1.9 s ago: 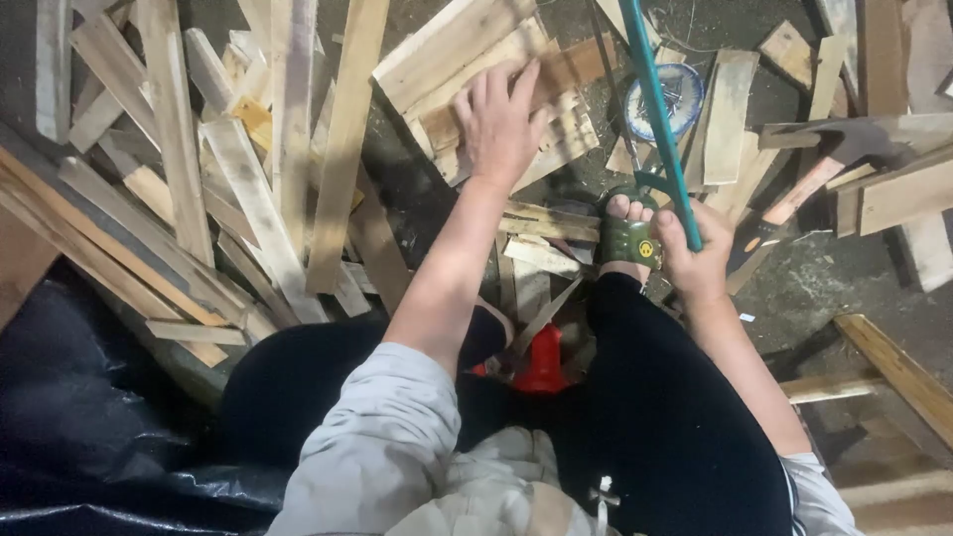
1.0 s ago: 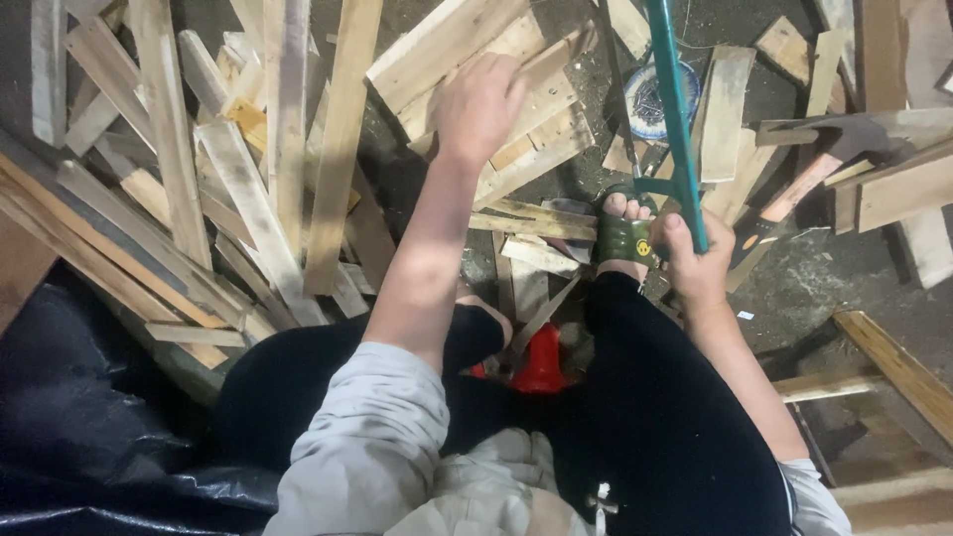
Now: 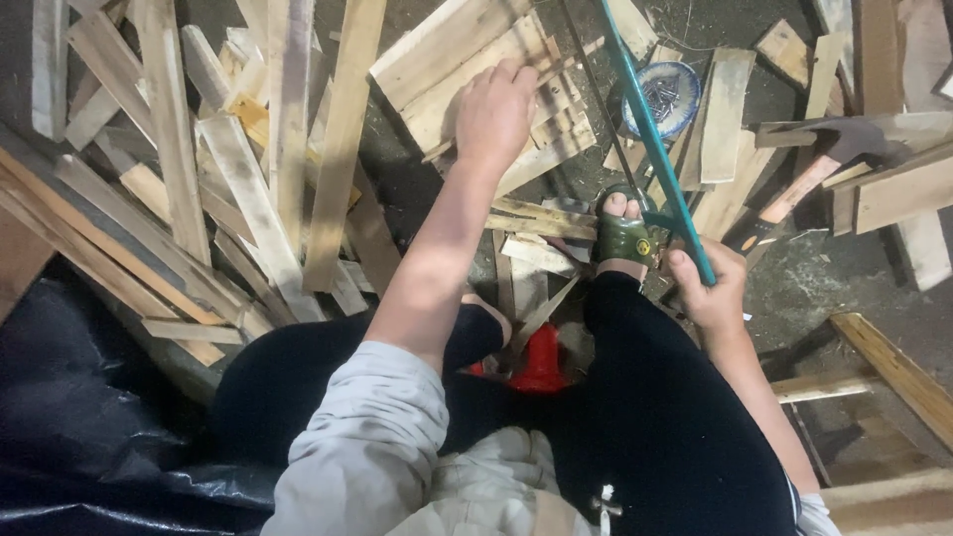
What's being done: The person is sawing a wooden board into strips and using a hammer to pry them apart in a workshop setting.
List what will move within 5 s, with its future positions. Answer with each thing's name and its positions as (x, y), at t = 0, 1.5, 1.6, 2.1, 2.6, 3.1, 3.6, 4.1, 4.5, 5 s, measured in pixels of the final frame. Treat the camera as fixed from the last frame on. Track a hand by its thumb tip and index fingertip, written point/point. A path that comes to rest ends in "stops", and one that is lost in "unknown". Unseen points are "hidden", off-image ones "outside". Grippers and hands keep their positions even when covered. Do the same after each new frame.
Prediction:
teal-framed hacksaw: (645, 122) (641, 122) (639, 127) (660, 122) (586, 53) (635, 139) (621, 84) (629, 119) (617, 105) (653, 177)
brown wooden strip: (514, 98) (518, 112) (516, 114) (517, 117) (517, 116) (514, 117) (521, 117) stops
left hand: (527, 95)/(527, 79) (528, 82)/(504, 87) (522, 79)/(466, 51) (524, 82)/(466, 46) (530, 83)/(467, 46) stops
right hand: (673, 255)/(671, 261) (674, 258)/(676, 278) (675, 259)/(675, 282) (698, 254)/(700, 276) (616, 176)/(617, 188) (672, 271)/(674, 289) (643, 215)/(643, 230) (666, 254)/(666, 258) (641, 248)/(638, 237) (681, 320)/(680, 332)

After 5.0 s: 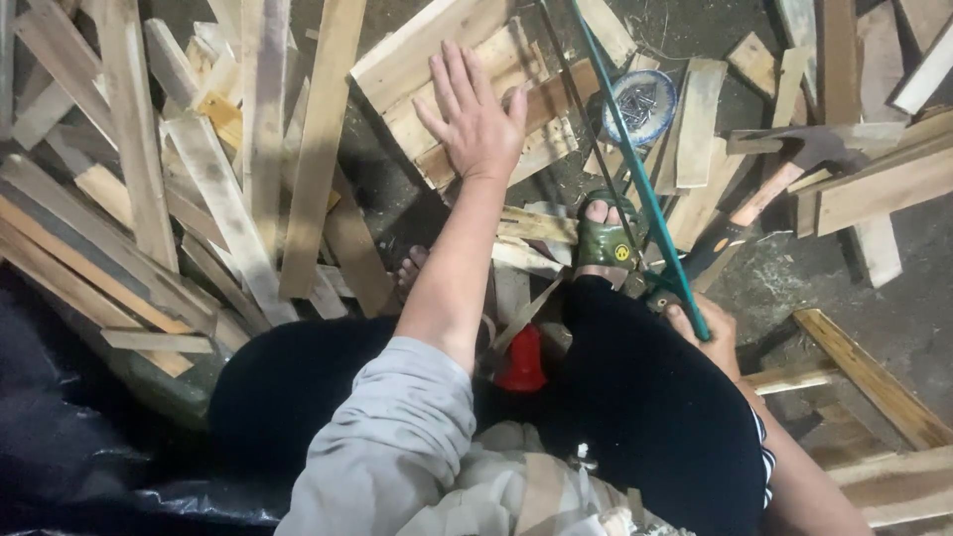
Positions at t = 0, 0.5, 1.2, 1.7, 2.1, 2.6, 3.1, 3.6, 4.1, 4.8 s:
teal-framed hacksaw: (637, 176) (624, 170) (635, 137) (623, 131) (614, 88) (620, 152) (600, 66) (615, 151) (622, 162) (590, 98)
right hand: (669, 310)/(668, 322) (646, 296)/(649, 306) (648, 269)/(643, 273) (640, 259)/(640, 266) (623, 215)/(625, 219) (641, 278)/(643, 285) (615, 183)/(607, 178) (650, 279)/(651, 282) (655, 281)/(656, 286) (612, 211)/(610, 212)

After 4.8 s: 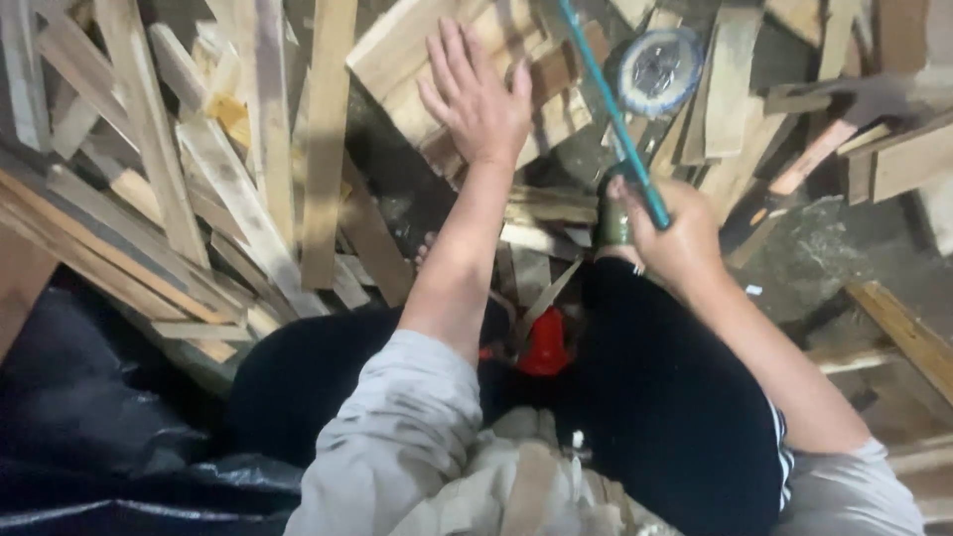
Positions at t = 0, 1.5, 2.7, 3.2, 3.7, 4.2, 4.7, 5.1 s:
teal-framed hacksaw: (593, 71) (600, 67) (591, 41) (617, 46) (620, 119) (591, 13) (618, 99) (624, 87)
left hand: (522, 67)/(466, 30) (535, 78)/(495, 63) (516, 55)/(457, 18) stops
right hand: (620, 194)/(619, 196) (616, 196)/(611, 191) (605, 169)/(604, 183) (610, 187)/(607, 191) (637, 274)/(637, 277) (612, 167)/(614, 171) (646, 263)/(652, 260) (643, 248)/(644, 232)

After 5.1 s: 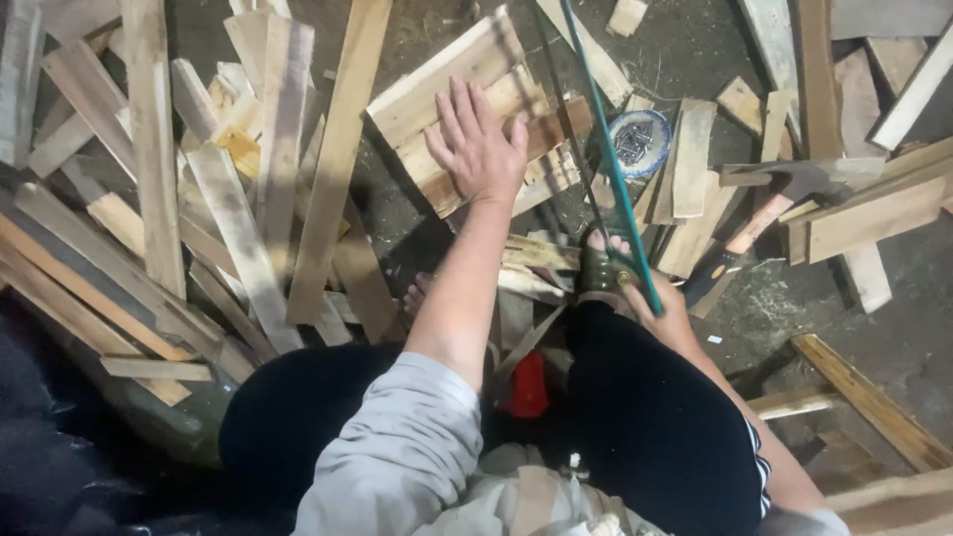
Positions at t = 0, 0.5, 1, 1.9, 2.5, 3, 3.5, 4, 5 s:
teal-framed hacksaw: (609, 155) (590, 107) (608, 172) (614, 178) (580, 144) (601, 173) (588, 131) (592, 170) (578, 95)
right hand: (626, 293)/(625, 278) (604, 238)/(605, 240) (634, 320)/(634, 326) (650, 323)/(650, 321) (608, 277)/(601, 248) (624, 309)/(625, 313) (602, 250)/(597, 247) (620, 304)/(626, 300) (599, 220)/(600, 228)

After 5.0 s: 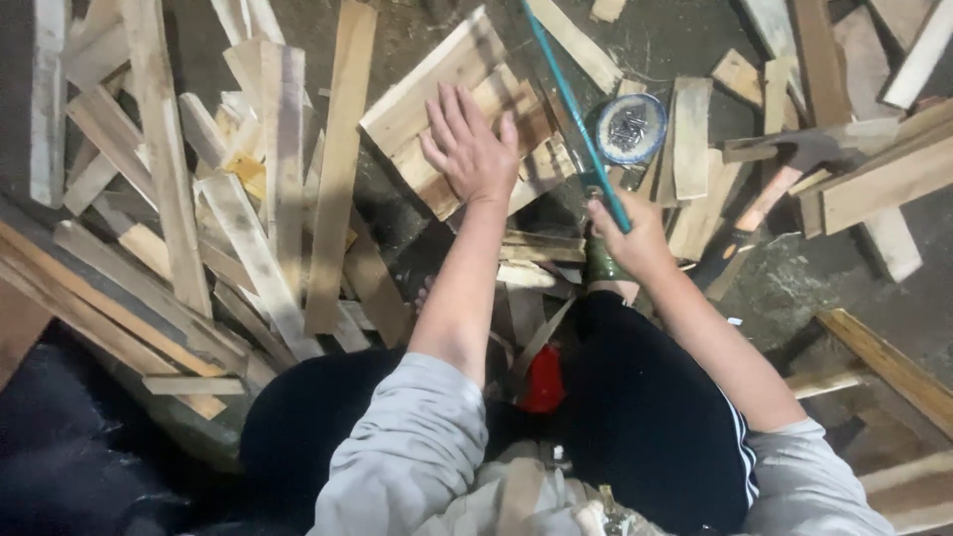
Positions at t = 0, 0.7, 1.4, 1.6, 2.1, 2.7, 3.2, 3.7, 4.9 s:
teal-framed hacksaw: (560, 83) (569, 106) (555, 100) (580, 132) (609, 153) (579, 117) (594, 168) (562, 120) (555, 66)
left hand: (506, 116)/(457, 87) (514, 121)/(471, 87) (516, 108)/(468, 79) (516, 111)/(471, 76) (515, 106)/(466, 76) (516, 106)/(470, 75) (515, 110)/(472, 75) (517, 105)/(476, 70) (516, 92)/(473, 59)
right hand: (593, 207)/(595, 214) (591, 225)/(599, 236) (581, 216)/(598, 229) (607, 258)/(602, 232) (654, 282)/(652, 293) (595, 236)/(594, 235) (631, 290)/(635, 291) (608, 264)/(618, 264) (584, 190)/(590, 204)

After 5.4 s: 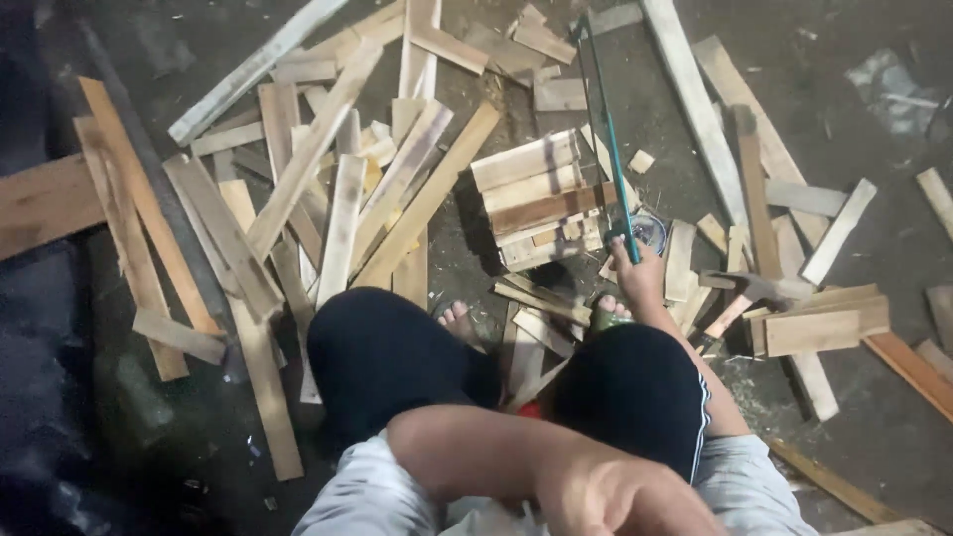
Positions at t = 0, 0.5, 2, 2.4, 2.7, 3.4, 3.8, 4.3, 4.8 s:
teal-framed hacksaw: (610, 137) (629, 134) (624, 233) (641, 229) (617, 186) (619, 234) (619, 215) (595, 190) (614, 245)
right hand: (617, 247)/(614, 256) (637, 235)/(635, 258) (629, 333)/(628, 338) (658, 328)/(651, 347) (628, 275)/(627, 286) (621, 332)/(620, 333) (630, 303)/(628, 316) (601, 281)/(600, 280) (628, 358)/(628, 359)

